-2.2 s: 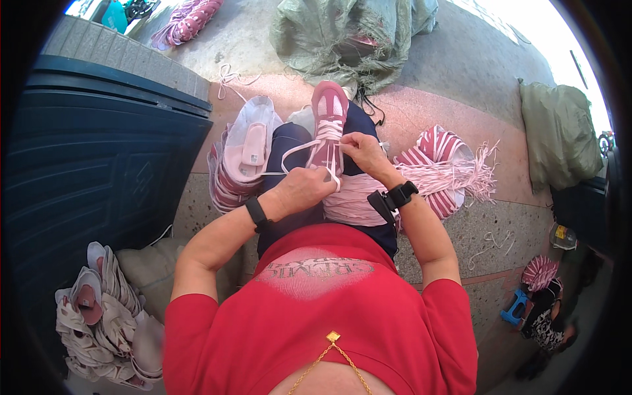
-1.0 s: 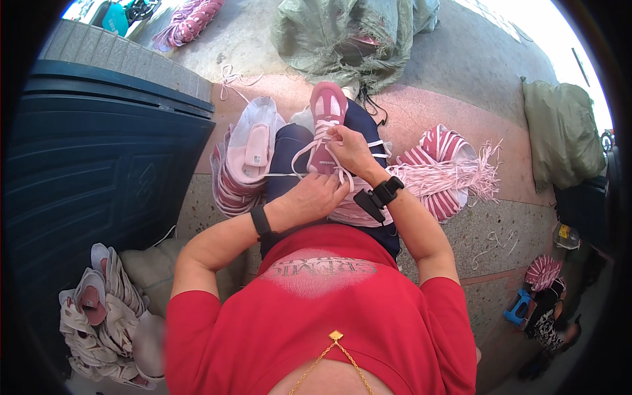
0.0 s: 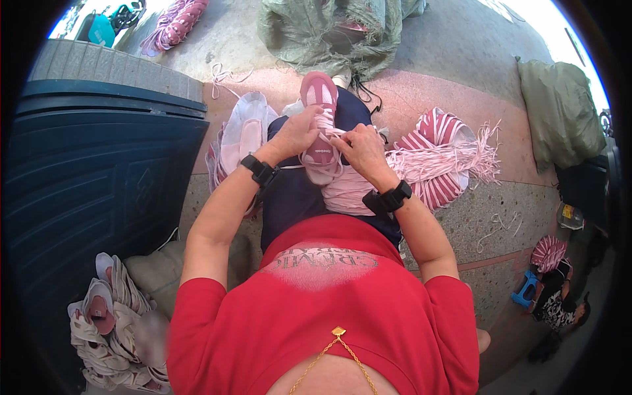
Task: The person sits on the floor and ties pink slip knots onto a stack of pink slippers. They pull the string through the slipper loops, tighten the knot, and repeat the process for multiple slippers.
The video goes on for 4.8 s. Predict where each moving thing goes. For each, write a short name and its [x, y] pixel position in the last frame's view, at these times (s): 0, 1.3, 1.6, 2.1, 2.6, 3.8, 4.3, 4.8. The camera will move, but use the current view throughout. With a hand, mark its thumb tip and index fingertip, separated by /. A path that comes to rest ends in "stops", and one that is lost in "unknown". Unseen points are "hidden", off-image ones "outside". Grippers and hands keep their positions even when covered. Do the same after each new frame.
left hand: [315, 129]/[321, 112] [301, 161]/[299, 162] [310, 140]/[308, 140] [309, 142]/[303, 147] [305, 126]/[305, 120] [309, 122]/[310, 118] [322, 129]/[318, 129] [316, 124]/[309, 119]
right hand: [336, 141]/[345, 141] [405, 150]/[408, 160] [436, 144]/[435, 148] [466, 144]/[465, 148] [387, 126]/[387, 118] [346, 128]/[339, 119] [341, 122]/[348, 131] [329, 130]/[341, 136]

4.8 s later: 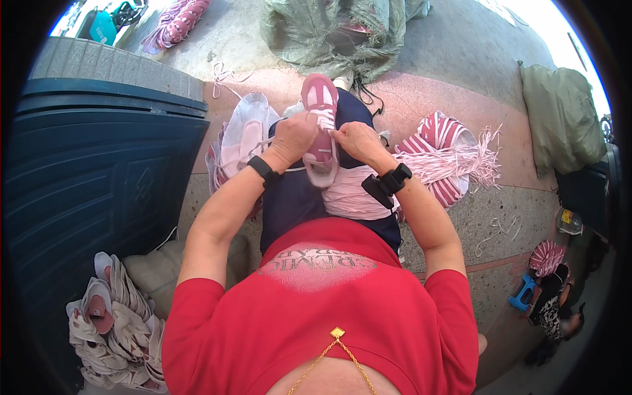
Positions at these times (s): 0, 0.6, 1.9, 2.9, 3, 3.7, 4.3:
left hand: [316, 127]/[310, 123] [316, 127]/[317, 125] [296, 132]/[293, 131] [220, 102]/[225, 95] [229, 113]/[233, 107] [293, 156]/[293, 152] [295, 143]/[297, 143]
right hand: [330, 134]/[341, 140] [332, 130]/[342, 139] [321, 168]/[315, 157] [396, 93]/[386, 84] [393, 104]/[386, 97] [348, 143]/[347, 141] [337, 136]/[339, 135]

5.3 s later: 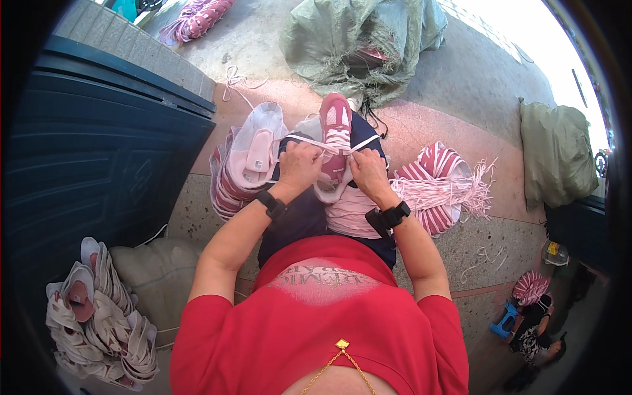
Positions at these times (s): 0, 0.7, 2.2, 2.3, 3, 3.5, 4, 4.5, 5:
pink shoe upper: [335, 146] [333, 151] [334, 142] [335, 140] [331, 159] [331, 150] stops
pale pink shoelace: [337, 145] [344, 139] [335, 141] [336, 140] [366, 172] [331, 151] [333, 149] stops
left hand: [321, 157]/[318, 152] [354, 138]/[355, 122] [306, 146]/[305, 142] [306, 145]/[304, 142] [353, 178]/[364, 169] [177, 110]/[181, 112] [312, 160]/[313, 164] [307, 158]/[305, 158] [314, 151]/[306, 154]
right hand: [350, 162]/[354, 159] [343, 162]/[342, 157] [327, 160]/[329, 157] [327, 160]/[329, 158] [599, 131]/[595, 169] [443, 148]/[439, 141] [355, 160]/[351, 156] [353, 155]/[355, 160] [345, 159]/[346, 159]

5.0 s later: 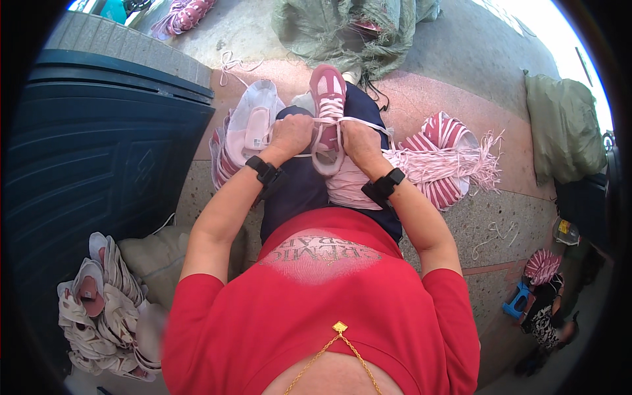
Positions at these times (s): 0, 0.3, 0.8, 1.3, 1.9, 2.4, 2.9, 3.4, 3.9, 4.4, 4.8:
pale pink shoelace: [330, 117] [331, 115] [331, 115] [333, 114] [340, 117] [361, 124] [332, 114] [332, 114] [339, 117] [333, 117] [331, 117]
left hand: [310, 123]/[303, 127] [310, 121]/[303, 127] [316, 127]/[305, 127] [316, 129]/[315, 120] [341, 113]/[336, 111] [354, 119]/[352, 107] [305, 118]/[309, 115] [300, 115]/[300, 111] [340, 109]/[339, 105] [221, 47]/[228, 47] [301, 120]/[303, 123]
right hand: [342, 128]/[344, 128] [344, 129]/[348, 127] [343, 133]/[352, 134] [352, 130]/[356, 129] [348, 136]/[344, 131] [545, 102]/[532, 81] [334, 133]/[333, 138] [321, 135]/[324, 138] [531, 94]/[526, 90] [492, 85]/[488, 87] [358, 137]/[355, 139]

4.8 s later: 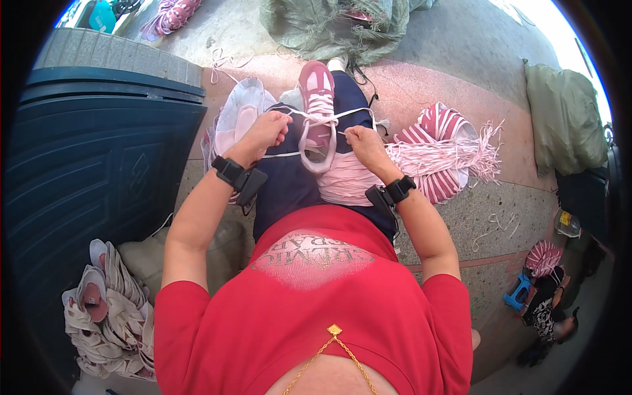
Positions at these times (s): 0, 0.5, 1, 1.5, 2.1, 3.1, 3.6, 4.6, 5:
pink shoe upper: [318, 117] [317, 116] [318, 116] [321, 115] [320, 114] [320, 116] [314, 112] [281, 188] [281, 188]
pale pink shoelace: [320, 114] [319, 112] [323, 111] [326, 110] [322, 110] [323, 113] [324, 107] [318, 103] [315, 102]
stack of pink shoe uppers: [242, 116] [242, 116] [242, 116] [242, 116] [242, 116] [246, 123] [218, 121] [300, 118] [270, 109]
left hand: [289, 118]/[291, 122] [292, 127]/[291, 127] [303, 128]/[302, 128] [313, 131]/[305, 134] [298, 132]/[301, 127] [238, 103]/[230, 93] [186, 118]/[185, 125] [252, 145]/[248, 124] [267, 147]/[268, 130]
right hand: [348, 134]/[346, 135] [340, 126]/[343, 132] [338, 130]/[339, 130] [338, 129]/[343, 131] [347, 129]/[346, 127] [395, 109]/[402, 102] [318, 123]/[317, 114] [335, 111]/[323, 100] [353, 112]/[348, 119]

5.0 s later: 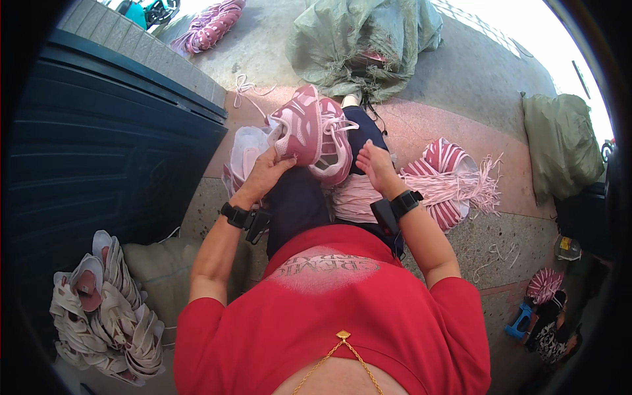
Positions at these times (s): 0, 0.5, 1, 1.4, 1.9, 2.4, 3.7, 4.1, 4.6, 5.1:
stack of pink shoe uppers: [301, 126] [335, 138] [329, 132] [327, 130] [331, 128] [332, 132] [335, 129] [336, 115] [336, 115] [332, 119]
pale pink shoelace: hidden hidden hidden hidden hidden hidden [357, 164] [405, 111] [338, 142] [354, 156]
left hand: [294, 160]/[295, 146] [322, 180]/[334, 155] [320, 178]/[337, 168] [326, 183]/[340, 172] [327, 160]/[322, 150] [316, 157]/[314, 149] [349, 163]/[351, 156] [305, 112]/[306, 124] [344, 142]/[344, 150] [325, 113]/[324, 112]
right hand: [368, 138]/[362, 146] [365, 141]/[345, 140] [335, 153]/[349, 136] [342, 160]/[347, 146] [344, 162]/[349, 147] [344, 166]/[349, 151] [366, 169]/[362, 165] [514, 122]/[511, 121] [338, 136]/[329, 139] [340, 126]/[339, 129]

